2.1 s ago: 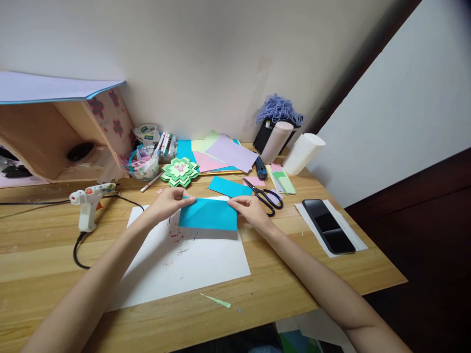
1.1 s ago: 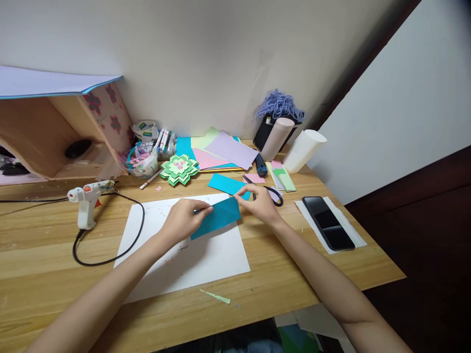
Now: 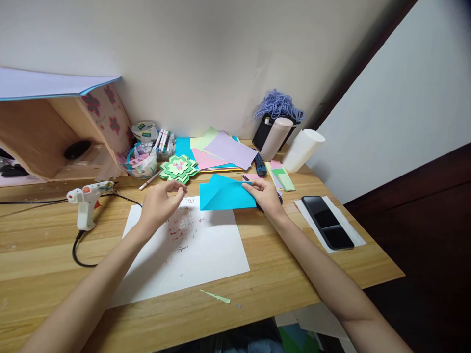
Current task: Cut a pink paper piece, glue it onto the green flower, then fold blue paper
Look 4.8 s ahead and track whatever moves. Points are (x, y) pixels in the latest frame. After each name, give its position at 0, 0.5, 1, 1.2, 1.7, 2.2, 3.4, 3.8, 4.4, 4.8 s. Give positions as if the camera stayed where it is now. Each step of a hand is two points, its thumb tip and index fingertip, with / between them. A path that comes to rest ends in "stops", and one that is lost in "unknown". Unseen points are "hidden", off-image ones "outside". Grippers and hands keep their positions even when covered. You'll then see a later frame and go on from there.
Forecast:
square blue origami paper: (224, 196) (223, 201) (212, 215) (213, 223) (213, 215) (206, 213) (207, 206) (200, 210) (200, 209) (208, 210)
left hand: (188, 191)/(191, 192) (208, 210)/(215, 207) (196, 206)/(190, 195) (199, 237)/(198, 206) (202, 239)/(209, 231) (197, 213)/(196, 221) (197, 212)/(199, 194) unknown
right hand: (242, 185)/(243, 189) (232, 191)/(228, 193) unknown

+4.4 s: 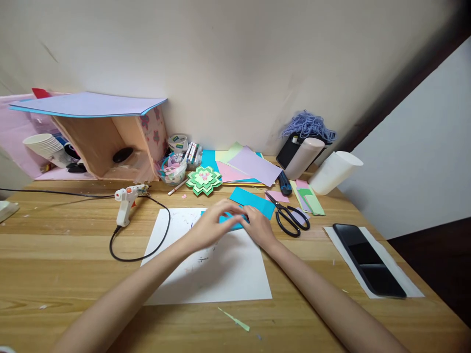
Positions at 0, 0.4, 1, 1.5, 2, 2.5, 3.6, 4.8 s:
square blue origami paper: (228, 222) (231, 223) (231, 227) (230, 227) (231, 230) (232, 225) (232, 222) (226, 234)
left hand: (238, 223)/(240, 222) (230, 224)/(223, 214) (230, 219)/(226, 220) (228, 216)/(226, 219) (229, 218)/(225, 225) (226, 215)/(225, 222) stops

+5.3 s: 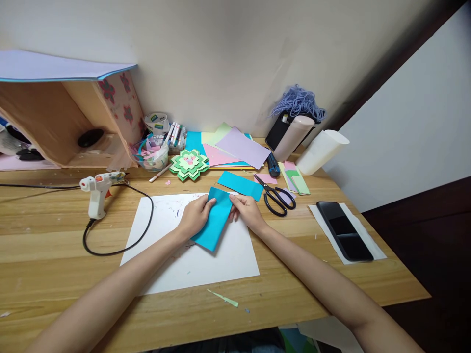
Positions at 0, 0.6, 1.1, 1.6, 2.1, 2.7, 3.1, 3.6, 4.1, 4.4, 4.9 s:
square blue origami paper: (214, 220) (217, 213) (223, 231) (207, 208) (217, 226) (218, 225) (213, 222) (219, 222) (225, 201) (230, 199) (218, 217)
left hand: (215, 199)/(213, 208) (213, 197)/(209, 208) (221, 205)/(207, 211) (202, 191)/(194, 196) (220, 212)/(209, 222) (220, 211)/(211, 223) (215, 207)/(202, 217) (210, 209)/(203, 214) (200, 197)/(196, 200) (213, 208)/(217, 207) (215, 200)/(210, 198)
right hand: (229, 196)/(230, 212) (224, 202)/(227, 209) (220, 212)/(225, 218) (227, 201)/(228, 206) (225, 207)/(224, 207) (228, 205)/(228, 206) (236, 193)/(234, 194) (231, 201)/(239, 207) (239, 190)/(249, 197) (239, 190)/(248, 195) (241, 189)/(236, 184)

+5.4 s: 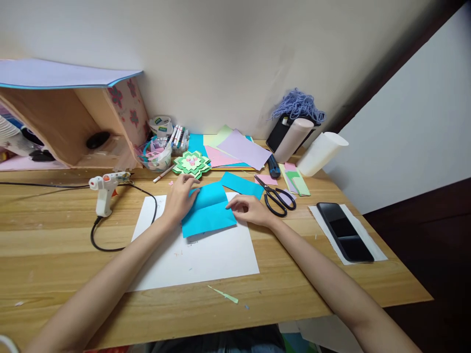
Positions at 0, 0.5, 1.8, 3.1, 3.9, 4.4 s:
left hand: (200, 189)/(201, 185) (196, 206)/(187, 190) (198, 207)/(203, 216) (196, 206)/(199, 213) (201, 208)/(199, 216) (206, 216)/(201, 211)
right hand: (235, 212)/(228, 210) (229, 203)/(238, 209) (217, 224)/(207, 222) (215, 220)/(215, 217) (207, 228)/(209, 225) (216, 211)/(217, 213)

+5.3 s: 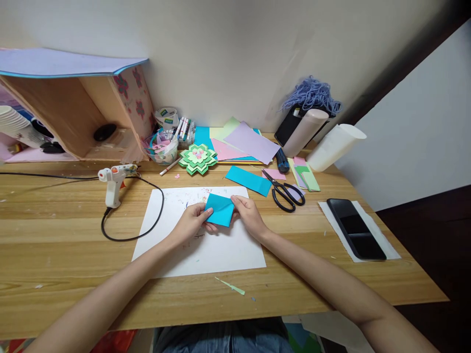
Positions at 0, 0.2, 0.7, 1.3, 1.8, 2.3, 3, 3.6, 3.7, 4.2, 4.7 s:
square blue origami paper: (219, 210) (217, 206) (218, 205) (221, 220) (224, 229) (215, 206) (217, 224) stops
left hand: (219, 209)/(218, 214) (215, 206)/(214, 213) (215, 206)/(214, 211) (221, 220)/(218, 220) (224, 229)/(219, 233) (216, 208)/(215, 207) (217, 211)/(216, 216) (216, 207)/(215, 216) (215, 207)/(215, 216) (216, 207)/(217, 217) (216, 207)/(216, 211)
right hand: (231, 196)/(231, 208) (220, 210)/(219, 213) (219, 218)/(221, 225) (223, 204)/(224, 211) (219, 210)/(220, 216) (223, 202)/(224, 204) (220, 208)/(217, 205) (223, 209)/(218, 209) (224, 211)/(217, 210) (220, 207)/(218, 208) (220, 207)/(221, 209)

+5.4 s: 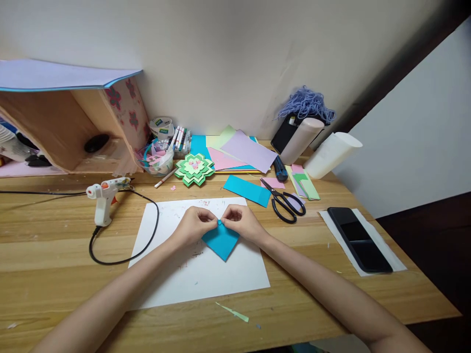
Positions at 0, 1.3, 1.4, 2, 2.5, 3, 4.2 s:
square blue origami paper: (222, 240) (223, 241) (223, 242) (224, 241) (225, 237) (216, 228) (220, 206)
left hand: (217, 223)/(219, 226) (223, 220)/(219, 226) (223, 221)/(220, 227) (222, 219)/(219, 227) (223, 225)/(220, 221) (213, 206)/(211, 212) (199, 199)/(200, 210)
right hand: (223, 221)/(224, 222) (223, 222)/(225, 223) (224, 223)/(226, 223) (225, 221)/(229, 224) (224, 219)/(227, 222) (226, 234)/(218, 219) (234, 202)/(232, 200)

